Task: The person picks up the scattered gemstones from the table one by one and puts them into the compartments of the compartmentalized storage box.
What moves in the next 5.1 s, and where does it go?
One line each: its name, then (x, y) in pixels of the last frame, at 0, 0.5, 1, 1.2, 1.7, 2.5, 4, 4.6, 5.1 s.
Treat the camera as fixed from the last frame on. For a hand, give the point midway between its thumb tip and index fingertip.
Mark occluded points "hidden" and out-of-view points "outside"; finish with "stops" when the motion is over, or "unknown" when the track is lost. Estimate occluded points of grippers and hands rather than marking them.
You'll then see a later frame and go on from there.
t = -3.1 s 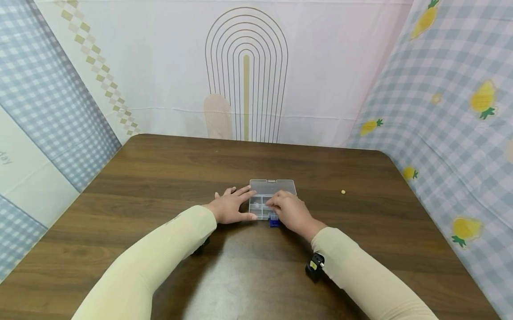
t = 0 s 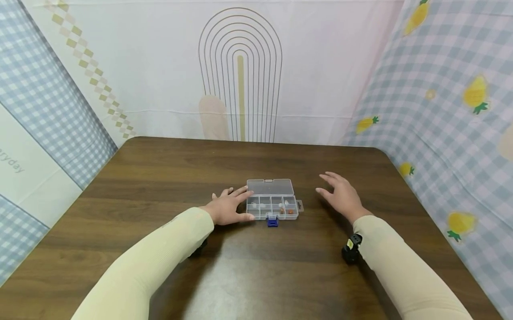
right hand: (321, 182) (329, 183) (335, 185) (336, 186) (338, 187) (340, 187) (326, 184) (310, 183) (299, 184)

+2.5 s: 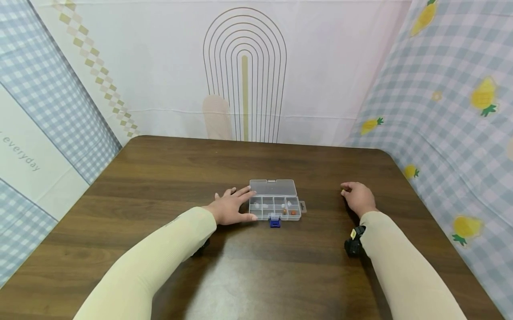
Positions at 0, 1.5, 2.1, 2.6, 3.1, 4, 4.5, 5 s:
right hand: (343, 189) (329, 186) (313, 184) (302, 185) (290, 189) (273, 198) (265, 207) (260, 210)

